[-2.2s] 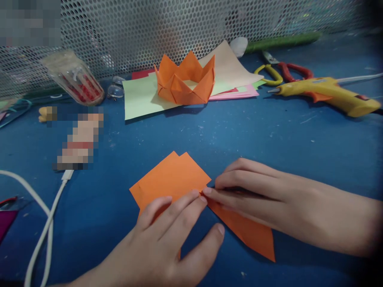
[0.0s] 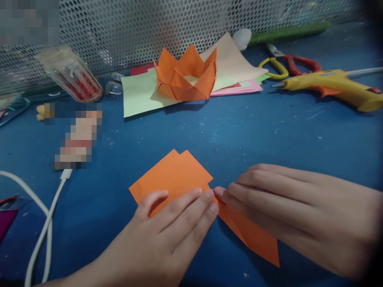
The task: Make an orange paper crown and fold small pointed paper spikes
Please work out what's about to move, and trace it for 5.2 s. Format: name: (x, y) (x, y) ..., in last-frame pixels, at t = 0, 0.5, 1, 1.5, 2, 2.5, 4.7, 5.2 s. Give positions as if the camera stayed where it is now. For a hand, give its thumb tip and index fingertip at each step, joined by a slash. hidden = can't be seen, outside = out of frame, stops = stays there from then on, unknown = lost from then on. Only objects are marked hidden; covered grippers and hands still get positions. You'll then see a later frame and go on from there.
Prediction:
folded orange paper spike: (248, 228) (250, 230) (228, 191) (227, 192) (214, 194) (217, 240) (220, 233) (222, 234)
stack of orange paper squares: (169, 182) (169, 182) (169, 182) (169, 182) (169, 182) (155, 195) (150, 195) (150, 195)
left hand: (191, 234)/(217, 208) (193, 238)/(216, 209) (182, 245)/(207, 212) outside/(205, 244) outside/(211, 266) outside/(213, 262) (180, 252)/(230, 253) (182, 251)/(234, 254)

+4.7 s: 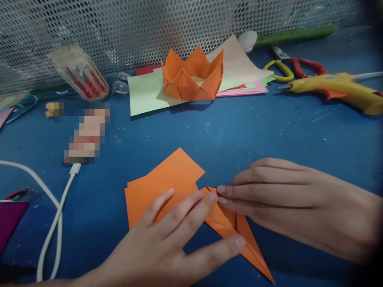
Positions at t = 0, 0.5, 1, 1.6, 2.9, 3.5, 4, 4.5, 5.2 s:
folded orange paper spike: (231, 222) (232, 224) (232, 224) (233, 221) (229, 222) (227, 220) (227, 194) (239, 203) (235, 197)
left hand: (191, 241)/(240, 241) (193, 239)/(244, 241) (194, 240)/(244, 241) (194, 237)/(242, 237) (192, 239)/(238, 234) (190, 239)/(238, 226) (189, 237)/(217, 212) (199, 247)/(222, 214) (201, 247)/(225, 220)

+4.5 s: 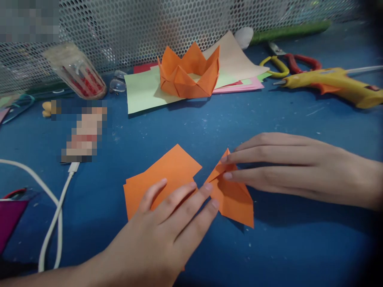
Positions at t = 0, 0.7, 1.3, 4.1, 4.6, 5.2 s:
folded orange paper spike: (230, 191) (228, 187) (225, 181) (233, 185) (228, 186) (226, 183)
left hand: (194, 235)/(216, 203) (196, 235)/(219, 210) (191, 228)/(218, 202) (200, 230)/(229, 211) (198, 231)/(227, 214) (200, 231)/(227, 209)
right hand: (253, 174)/(228, 182) (245, 194)/(249, 202) (232, 187)/(245, 198) unknown

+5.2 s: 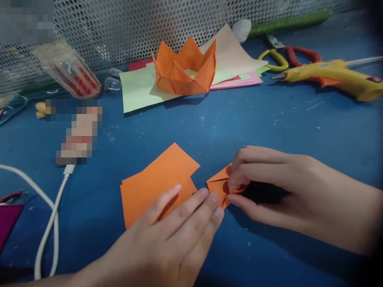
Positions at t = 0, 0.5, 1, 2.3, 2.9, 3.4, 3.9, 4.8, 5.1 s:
folded orange paper spike: (221, 185) (220, 186) (222, 186) (226, 183) (228, 187) (238, 190) (261, 232) (255, 229) (255, 229)
left hand: (194, 237)/(222, 212) (183, 235)/(217, 216) (184, 231)/(221, 215) (187, 227)/(223, 221) (201, 251)/(235, 236) outside/(222, 207) unknown
right hand: (227, 188)/(235, 200) (231, 197)/(229, 209) (230, 196)/(230, 206) (232, 181)/(242, 191) (234, 180)/(242, 177) (239, 202)/(231, 185) unknown

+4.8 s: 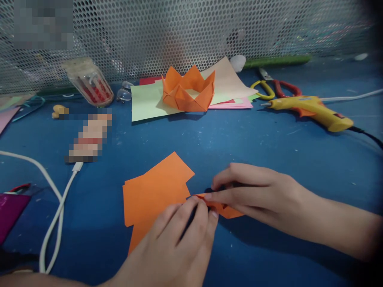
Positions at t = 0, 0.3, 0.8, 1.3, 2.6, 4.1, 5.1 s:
folded orange paper spike: (221, 206) (221, 207) (227, 206) (221, 204) (222, 194) (217, 190) (216, 189)
left hand: (200, 236)/(215, 210) (199, 236)/(215, 213) (204, 237)/(218, 211) (204, 234)/(217, 209) (214, 243)/(228, 225) (221, 247)/(210, 206) (211, 228)/(212, 203)
right hand: (227, 197)/(204, 202) (228, 200)/(205, 206) (234, 197)/(210, 205) (245, 202)/(226, 212) (239, 184)/(227, 186) (242, 191)/(235, 201) (237, 201)/(225, 207)

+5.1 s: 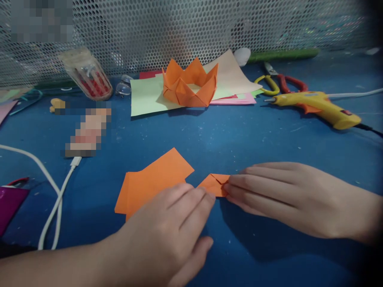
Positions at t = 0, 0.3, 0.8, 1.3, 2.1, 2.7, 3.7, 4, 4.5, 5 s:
folded orange paper spike: (215, 185) (215, 187) (210, 190) (205, 189) (207, 188) (207, 191) (212, 185) (214, 190) (217, 190) (222, 192)
stack of orange paper squares: (153, 184) (151, 184) (145, 185) (143, 183) (141, 188) (141, 192) (142, 189) stops
left hand: (210, 226)/(211, 200) (206, 207)/(212, 206) (203, 189)/(194, 207) (195, 184)/(190, 204) (179, 186)/(190, 206) (187, 205)/(191, 204) (179, 209)/(208, 193) (180, 207)/(211, 192) (203, 212)/(213, 200) (208, 220)/(220, 201)
right hand: (238, 198)/(225, 204) (243, 202)/(226, 205) (224, 187)/(220, 203) (213, 188)/(212, 204) (195, 182)/(222, 188) (212, 184)/(208, 198) (217, 181)/(203, 177) (212, 184)/(211, 190) (214, 182)/(221, 193) (213, 185)/(222, 193)

